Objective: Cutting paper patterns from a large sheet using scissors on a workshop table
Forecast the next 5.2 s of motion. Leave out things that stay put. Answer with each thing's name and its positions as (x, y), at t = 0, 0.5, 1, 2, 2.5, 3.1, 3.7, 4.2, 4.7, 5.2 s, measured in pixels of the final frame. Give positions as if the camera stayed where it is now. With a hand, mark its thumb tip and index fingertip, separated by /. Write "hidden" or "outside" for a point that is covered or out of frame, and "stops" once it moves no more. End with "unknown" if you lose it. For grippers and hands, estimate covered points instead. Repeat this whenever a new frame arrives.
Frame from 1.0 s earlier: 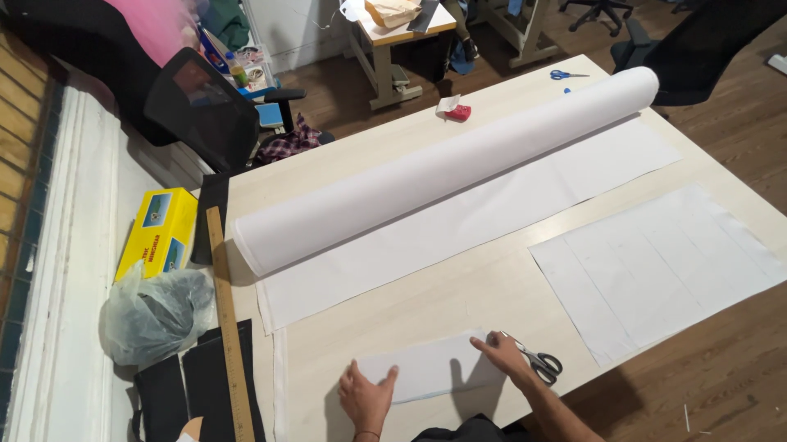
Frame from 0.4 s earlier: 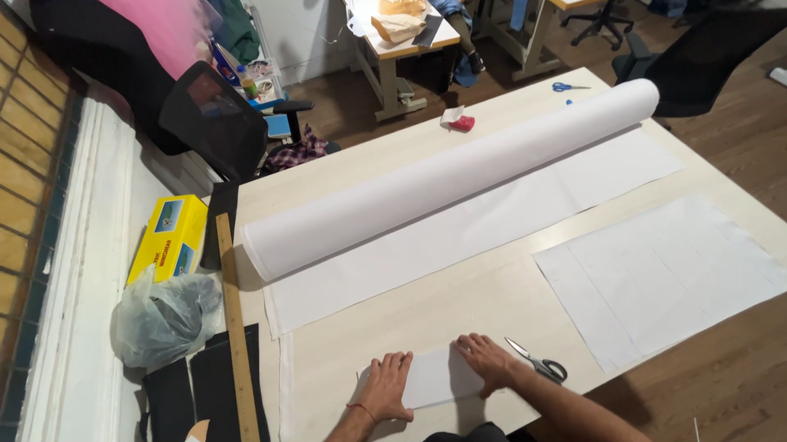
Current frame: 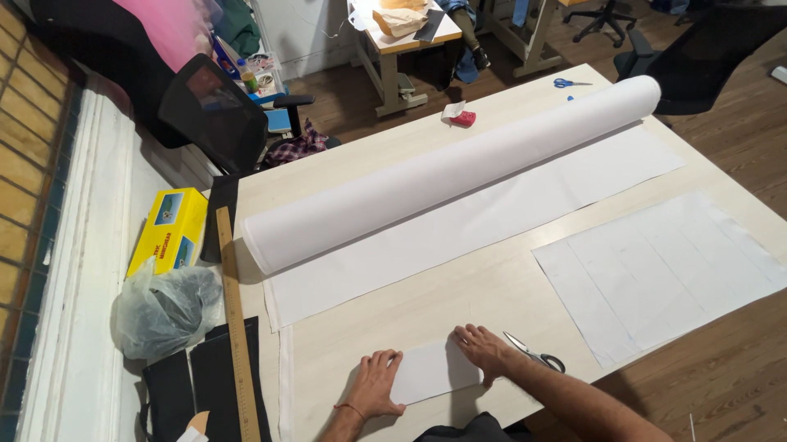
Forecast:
stack of white paper strips: (430, 370) (427, 332) (440, 355) (442, 345) (434, 367) (437, 360) (432, 368) (416, 338) (418, 332) (424, 342)
left hand: (404, 409)/(401, 354) (421, 392)/(387, 354) (423, 331)/(406, 327) (413, 311)/(403, 291) (387, 339)/(369, 332) (387, 339)/(365, 333) (384, 352)/(380, 338) (367, 345)/(364, 336) (370, 346)/(368, 341) (375, 352)/(375, 342)
right hand: (485, 388)/(452, 335) (470, 330)/(480, 308) (461, 328)/(463, 324) (510, 394)/(507, 404) (518, 365)/(506, 376) (498, 368)/(509, 368) (477, 384)/(506, 354) (465, 354)/(466, 345) (471, 360)/(470, 351) (479, 363)/(476, 354)

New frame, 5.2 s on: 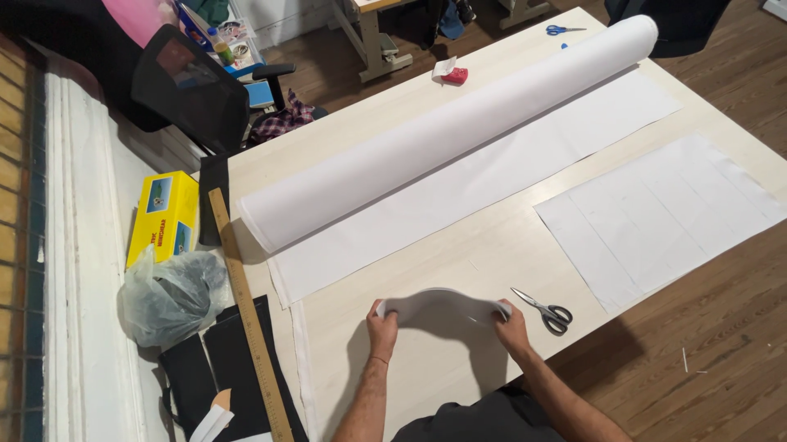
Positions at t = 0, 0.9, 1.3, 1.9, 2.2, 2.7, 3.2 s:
stack of white paper strips: (440, 301) (438, 323) (437, 318) (436, 324) (437, 320) (442, 318) (454, 318)
left hand: (394, 315)/(393, 306) (395, 324)/(370, 313) (396, 328)/(370, 310) (477, 352)/(486, 295) (481, 345)/(491, 295) (491, 350)/(491, 295) (509, 351)/(491, 314)
right hand: (495, 315)/(491, 308) (491, 322)/(504, 312) (500, 324)/(504, 315) (512, 344)/(512, 336) (510, 348)/(506, 337) (553, 325)/(555, 310) (561, 323)/(568, 324)

